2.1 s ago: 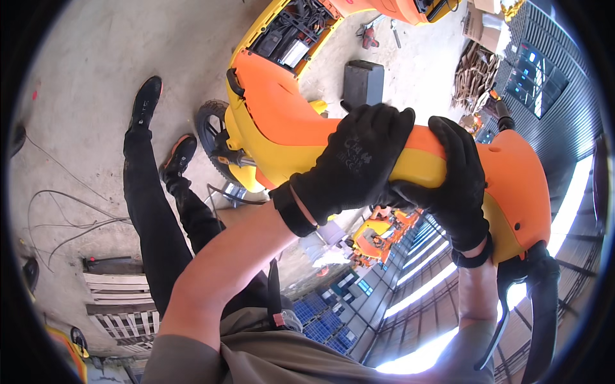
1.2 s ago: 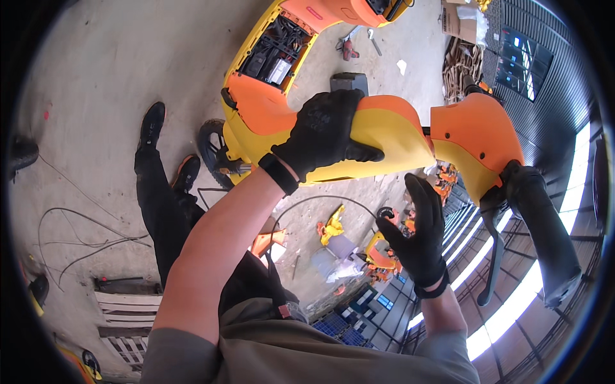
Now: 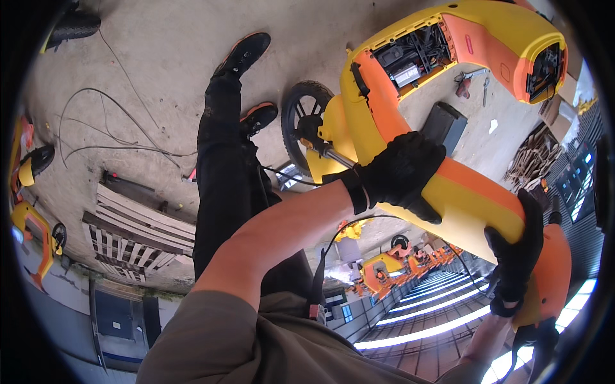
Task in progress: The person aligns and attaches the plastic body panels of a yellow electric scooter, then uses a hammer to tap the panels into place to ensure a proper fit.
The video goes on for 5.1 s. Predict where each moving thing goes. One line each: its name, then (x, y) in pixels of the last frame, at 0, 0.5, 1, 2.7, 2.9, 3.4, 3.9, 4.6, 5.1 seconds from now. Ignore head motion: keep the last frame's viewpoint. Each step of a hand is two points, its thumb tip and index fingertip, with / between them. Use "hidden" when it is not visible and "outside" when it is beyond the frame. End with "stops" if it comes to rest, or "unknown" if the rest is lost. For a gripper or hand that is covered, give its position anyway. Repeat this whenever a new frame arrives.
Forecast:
yellow front fairing panel: (437, 202) (420, 198) (422, 195) (407, 217) (410, 170) (484, 183) (488, 183) (476, 190) (487, 170)
left hand: (431, 217)/(441, 151) (383, 141)/(354, 115) (383, 105)/(385, 110) (446, 208)/(469, 179) (456, 178)/(459, 149) (459, 209)/(462, 141) (472, 201)/(462, 126) (447, 211)/(441, 133) (463, 194)/(432, 118)
right hand: (493, 232)/(522, 195) (494, 224)/(519, 189) (494, 230)/(522, 197) (408, 265)/(431, 259) (341, 226)/(350, 221) (230, 176)/(232, 172) (219, 157)/(222, 153) (217, 156)/(216, 154) (211, 155)/(208, 156)

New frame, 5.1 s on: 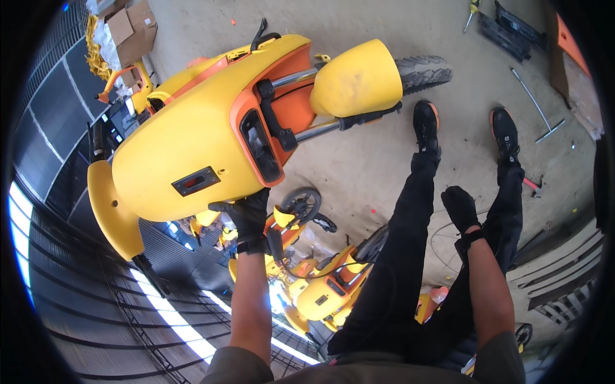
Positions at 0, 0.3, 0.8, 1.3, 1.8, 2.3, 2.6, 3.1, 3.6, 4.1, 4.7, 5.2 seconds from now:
yellow front fairing panel: (183, 154) (185, 153) (188, 156) (192, 155) (207, 148) (204, 136) (211, 131) (192, 134) (188, 117) (185, 104) (328, 101) (342, 91)
left hand: (210, 204)/(238, 171) (217, 197)/(242, 171) (218, 200)/(243, 171) (254, 191)/(232, 179) (227, 199)/(248, 173) (241, 187)/(262, 164) (290, 174)/(285, 162) (289, 152)/(283, 141) (299, 132)/(295, 118) (309, 119)/(295, 107) (320, 107)/(294, 96) (328, 93)/(306, 81)
right hand: (443, 195)/(447, 196) (454, 188)/(458, 191) (461, 182)/(463, 187) (468, 177)/(471, 181) (458, 179)/(462, 178) (442, 166)/(450, 166) (395, 166)/(398, 165) (399, 171)/(405, 168) (317, 144)/(328, 135) (307, 129)/(316, 117) (315, 118)/(317, 106) (330, 101)/(332, 90)

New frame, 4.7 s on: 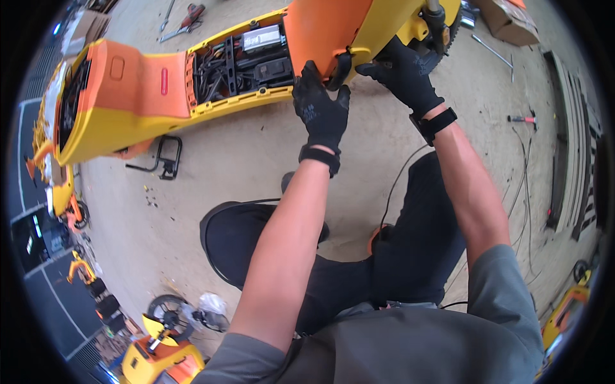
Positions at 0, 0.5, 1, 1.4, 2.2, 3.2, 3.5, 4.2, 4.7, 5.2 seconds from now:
yellow front fairing panel: (389, 19) (404, 3) (426, 10) (434, 21) (446, 17) outside outside outside outside outside
left hand: (343, 89)/(309, 63) (340, 87)/(309, 70) (344, 84)/(317, 68) (341, 86)/(316, 70) (337, 92)/(315, 70) (336, 92)/(318, 72) (326, 91)/(311, 79) (327, 90)/(315, 82) (287, 68)/(296, 60) (381, 39)/(353, 14)
right hand: (359, 71)/(365, 43) (355, 81)/(358, 60) (366, 77)/(364, 64) (368, 81)/(369, 67) (367, 87)/(367, 72) (329, 92)/(367, 56) (307, 77)/(374, 53) (312, 74)/(376, 59) (309, 70)/(381, 52) (334, 45)/(388, 34)

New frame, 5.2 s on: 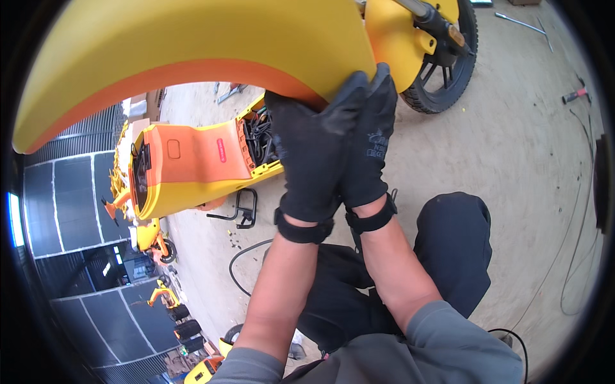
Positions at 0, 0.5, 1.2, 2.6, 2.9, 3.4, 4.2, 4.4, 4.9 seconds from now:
yellow front fairing panel: (192, 34) (354, 52) (201, 27) (186, 46) (182, 41) (154, 50) (181, 40) (183, 24) (168, 29)
left hand: (360, 86)/(326, 67) (380, 96)/(357, 84) (367, 120)/(355, 111) (346, 133)/(341, 129) (346, 132)/(342, 126) (348, 142)/(342, 139) (359, 132)/(355, 127) (359, 133)/(353, 125) (353, 132)/(349, 131)
right hand: (335, 99)/(381, 66) (345, 92)/(384, 66) (337, 130)/(380, 101) (342, 138)/(381, 107) (376, 92)/(364, 90) (355, 60)/(346, 72) (357, 83)/(344, 66) (359, 77)/(346, 64) (357, 89)/(359, 75)

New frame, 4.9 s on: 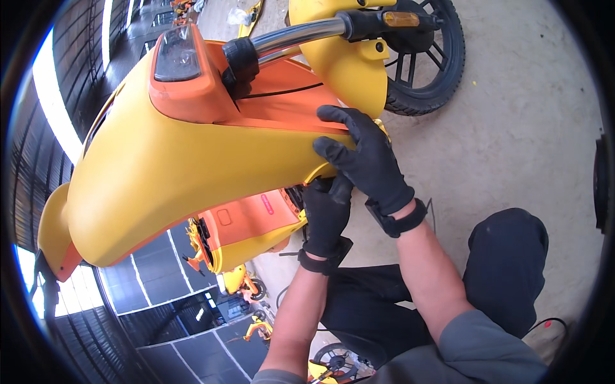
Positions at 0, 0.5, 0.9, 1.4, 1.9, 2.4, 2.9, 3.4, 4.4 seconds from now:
yellow front fairing panel: (159, 168) (185, 171) (125, 240) (88, 211) (76, 195) (86, 212) (114, 261) (327, 222) (331, 246)
left hand: (349, 173)/(349, 171) (363, 181)/(360, 180) (349, 191)/(342, 178) (334, 203)/(323, 194) (350, 189)/(338, 188) (350, 183)/(344, 185) (356, 206)/(343, 199) (350, 182)/(330, 191) (349, 188)/(345, 192)
right hand: (320, 146)/(327, 122) (383, 157)/(370, 175) (376, 156)/(343, 175) (372, 167)/(343, 182) (374, 159)/(347, 184) (369, 170)/(352, 189) (381, 176)/(384, 159) (364, 181)/(343, 140) (371, 176)/(354, 148)

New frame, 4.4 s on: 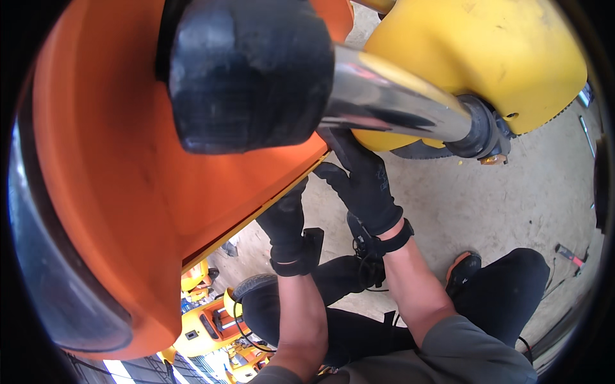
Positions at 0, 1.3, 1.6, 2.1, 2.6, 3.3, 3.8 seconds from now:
yellow front fairing panel: (245, 223) (235, 222) (227, 243) hidden hidden (234, 214) (230, 228)
left hand: (291, 172)/(284, 167) (286, 168)/(286, 170) (281, 178)/(279, 173) (281, 198)/(262, 186) (280, 191)/(265, 188) (295, 180)/(262, 168) (305, 177)/(264, 163)
right hand: (319, 170)/(325, 130) (336, 147)/(300, 137) (344, 152)/(309, 136) (320, 163)/(300, 155) (315, 177)/(295, 168) (330, 141)/(287, 138) (327, 154)/(286, 169)

